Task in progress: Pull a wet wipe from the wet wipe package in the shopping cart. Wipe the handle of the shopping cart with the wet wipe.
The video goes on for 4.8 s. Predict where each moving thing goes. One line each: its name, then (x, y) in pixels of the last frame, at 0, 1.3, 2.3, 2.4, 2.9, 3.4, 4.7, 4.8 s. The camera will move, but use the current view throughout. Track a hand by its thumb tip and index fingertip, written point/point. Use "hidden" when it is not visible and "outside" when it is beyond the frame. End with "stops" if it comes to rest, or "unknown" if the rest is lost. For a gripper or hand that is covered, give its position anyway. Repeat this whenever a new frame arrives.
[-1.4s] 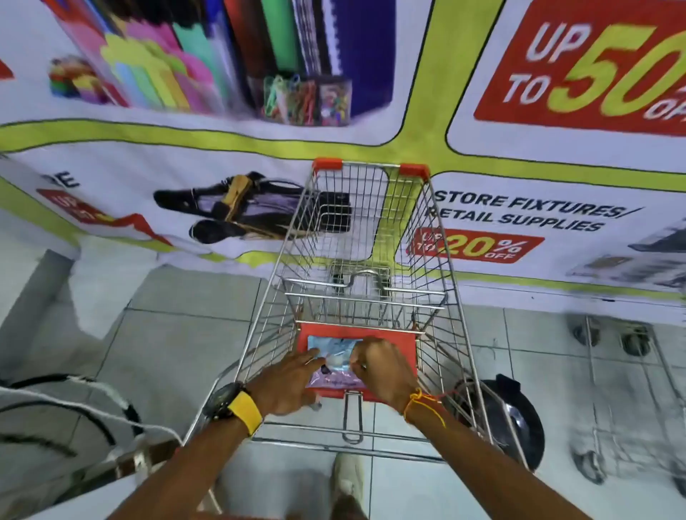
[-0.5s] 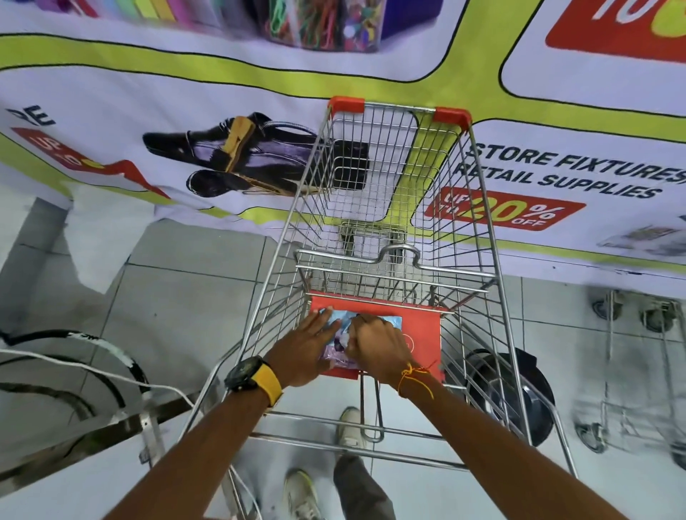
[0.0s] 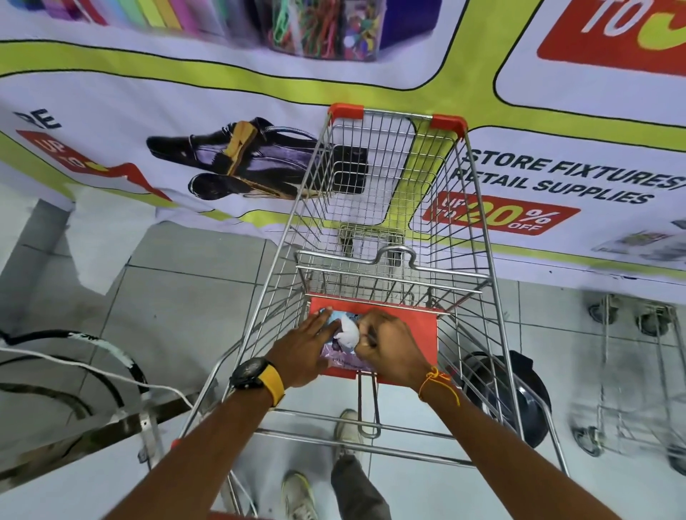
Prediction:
white wet wipe: (347, 332) (355, 340) (364, 345) (369, 344) (408, 334) (400, 390) outside outside
left hand: (330, 357)/(337, 317) (331, 346)/(345, 336) (337, 346)/(357, 330) (336, 349)/(356, 330) (347, 351)/(356, 328) (356, 375)/(368, 364) outside outside
right hand: (365, 347)/(363, 342) (379, 335)/(370, 334) (380, 348)/(364, 332) (380, 346)/(368, 330) (424, 322)/(423, 334) (410, 379)/(408, 383) outside outside

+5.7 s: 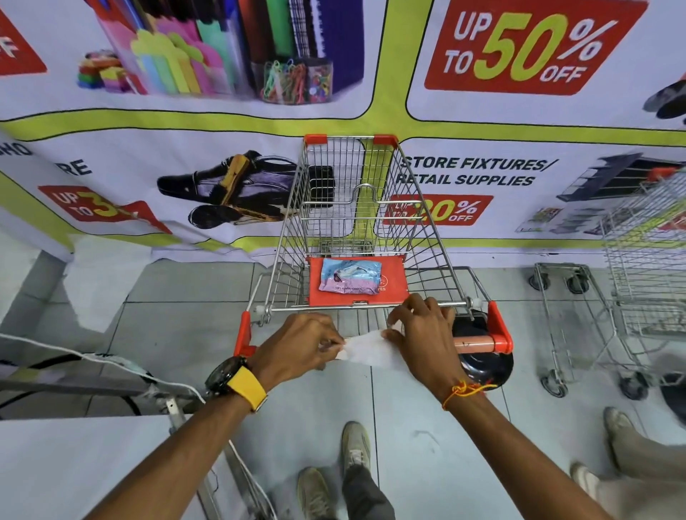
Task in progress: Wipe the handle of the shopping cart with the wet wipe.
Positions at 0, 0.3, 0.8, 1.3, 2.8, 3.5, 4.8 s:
white wet wipe: (371, 350) (360, 350) (355, 352) (370, 353) (395, 352) (330, 352) (504, 320)
left hand: (341, 346)/(345, 339) (339, 338)/(341, 340) (333, 353)/(331, 346) (268, 312)/(272, 293) (264, 316)/(266, 293) (263, 314)/(265, 287) (336, 310)/(320, 277)
right hand: (387, 334)/(394, 325) (377, 354)/(377, 350) (371, 356)/(376, 343) (321, 353)/(318, 336) (349, 350)/(343, 338) (280, 351)/(278, 337) (523, 335)/(512, 311)

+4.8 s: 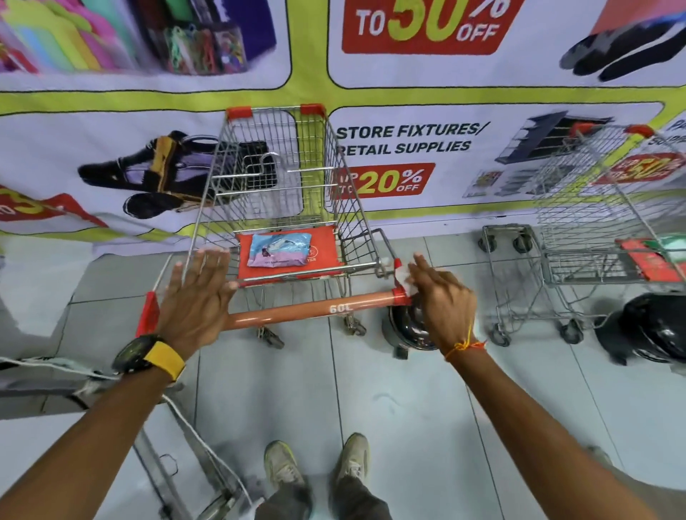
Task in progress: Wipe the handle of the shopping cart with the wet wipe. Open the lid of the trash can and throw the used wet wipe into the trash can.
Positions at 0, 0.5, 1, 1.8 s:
white wet wipe: (405, 279) (462, 302) hidden hidden
left hand: (233, 284)/(222, 254) (406, 252)/(395, 219) (443, 230)/(440, 202) (461, 217)/(461, 185)
right hand: (422, 291)/(412, 270) (478, 293)/(483, 283) (525, 285)/(507, 278) (516, 290)/(513, 291)

